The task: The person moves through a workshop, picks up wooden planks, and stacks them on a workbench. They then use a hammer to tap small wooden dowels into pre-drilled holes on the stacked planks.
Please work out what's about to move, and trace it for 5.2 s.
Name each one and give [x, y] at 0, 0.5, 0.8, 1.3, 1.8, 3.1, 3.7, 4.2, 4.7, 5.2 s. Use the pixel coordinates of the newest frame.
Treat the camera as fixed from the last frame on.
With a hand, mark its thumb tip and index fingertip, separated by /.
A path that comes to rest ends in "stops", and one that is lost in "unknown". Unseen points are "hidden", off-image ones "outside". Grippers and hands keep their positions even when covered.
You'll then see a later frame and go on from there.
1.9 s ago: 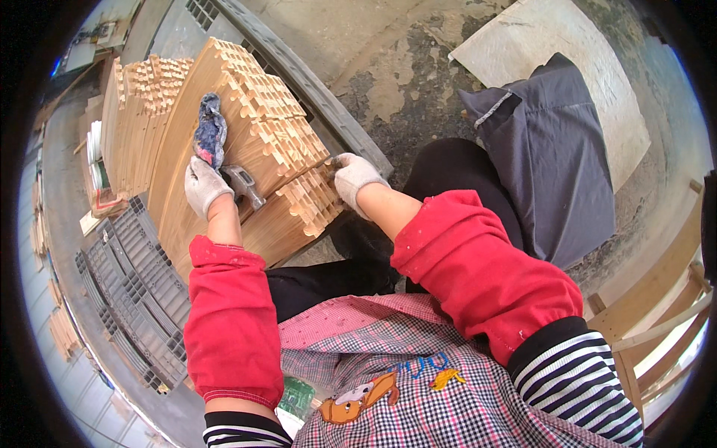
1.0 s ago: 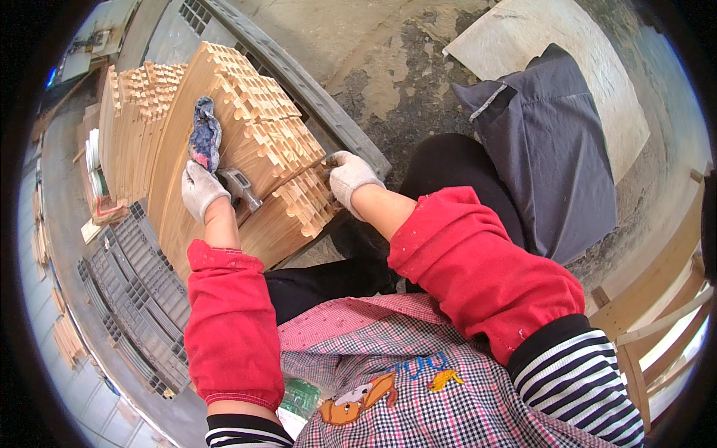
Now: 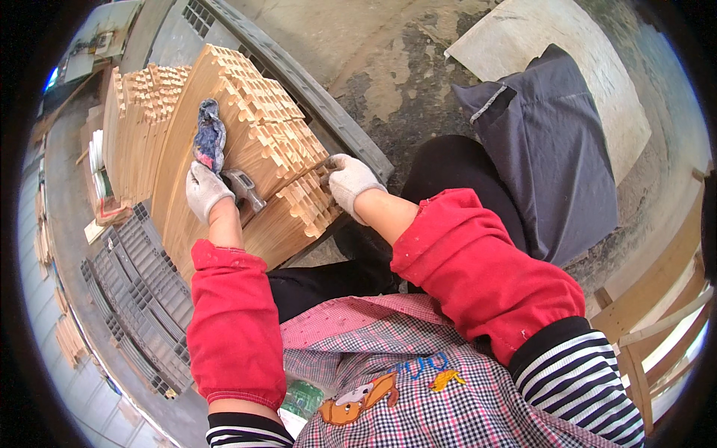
right hand: [335, 178]/[327, 166] [327, 175]/[321, 164] [326, 178]/[320, 165] [322, 182]/[318, 164] [321, 184]/[319, 159] [344, 138]/[347, 117] [340, 157]/[341, 134] [333, 153]/[331, 132] [330, 152]/[330, 133] [304, 128]/[311, 130]

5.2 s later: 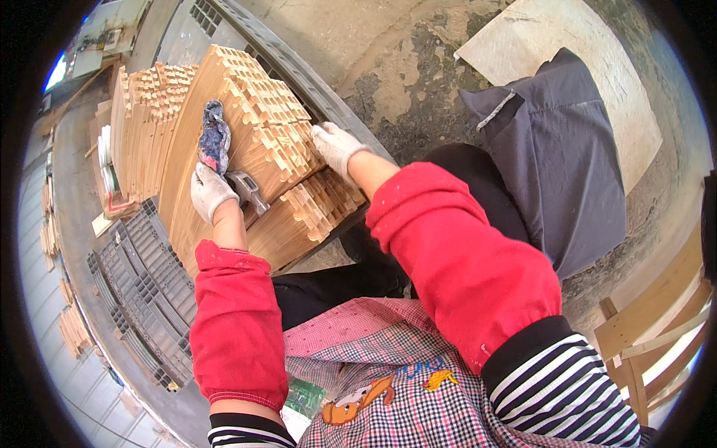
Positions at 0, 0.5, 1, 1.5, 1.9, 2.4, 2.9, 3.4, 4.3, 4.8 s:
left hand: [200, 161]/[207, 164] [199, 159]/[205, 161] [201, 158]/[204, 163] [200, 159]/[205, 161] [200, 159]/[205, 162] [202, 158]/[209, 160] [187, 190]/[186, 179] [200, 181]/[197, 169] [202, 168]/[200, 162] [206, 167]/[212, 168]
right hand: [313, 128]/[320, 129] [308, 114]/[313, 132] [298, 124]/[305, 137] [300, 117]/[295, 130] [293, 123]/[312, 134] [303, 124]/[319, 132] [293, 107]/[303, 124] [293, 111]/[311, 130] [322, 133]/[325, 131] [323, 133]/[325, 146]

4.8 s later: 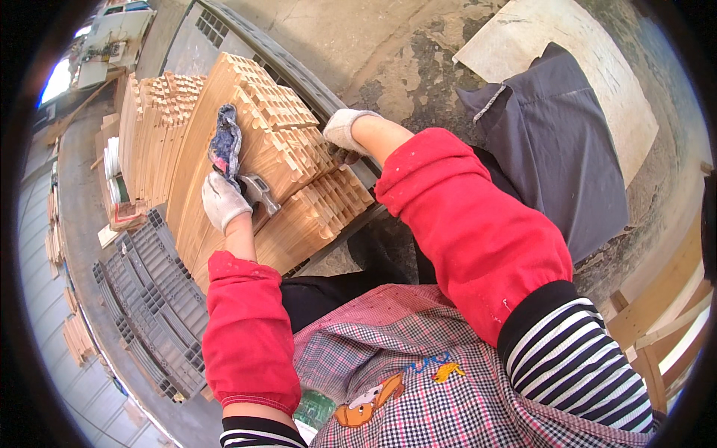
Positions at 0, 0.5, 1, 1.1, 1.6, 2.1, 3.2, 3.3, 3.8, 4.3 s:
right hand: [327, 140]/[329, 153] [326, 152]/[321, 157] [322, 148]/[316, 156] [320, 148]/[315, 152] [312, 145]/[306, 146] [305, 143]/[300, 143] [291, 145]/[285, 152] [292, 145]/[286, 154] [317, 117]/[313, 110] [344, 158]/[350, 165]

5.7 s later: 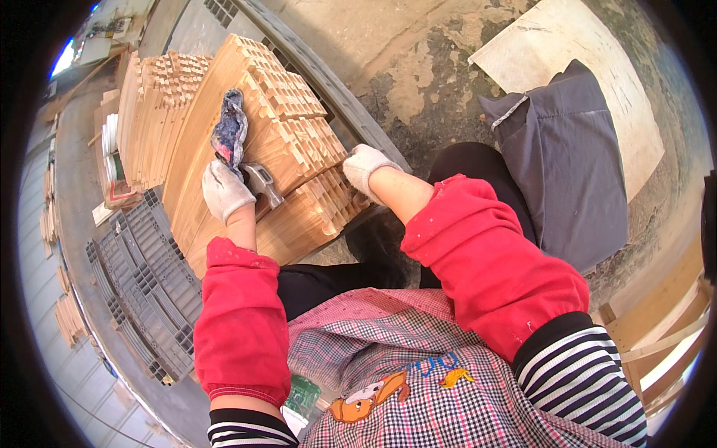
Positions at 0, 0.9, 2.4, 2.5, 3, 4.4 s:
right hand: [354, 180]/[353, 177] [339, 164]/[337, 166] [326, 170]/[319, 161] [330, 159]/[322, 148] [338, 111]/[336, 92] [322, 113]/[319, 93]

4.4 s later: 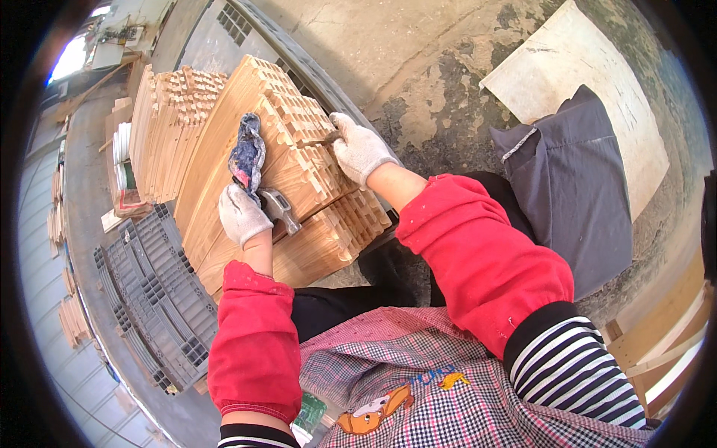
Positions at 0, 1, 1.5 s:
right hand: [339, 138]/[336, 118] [329, 136]/[325, 115] [324, 136]/[318, 115]

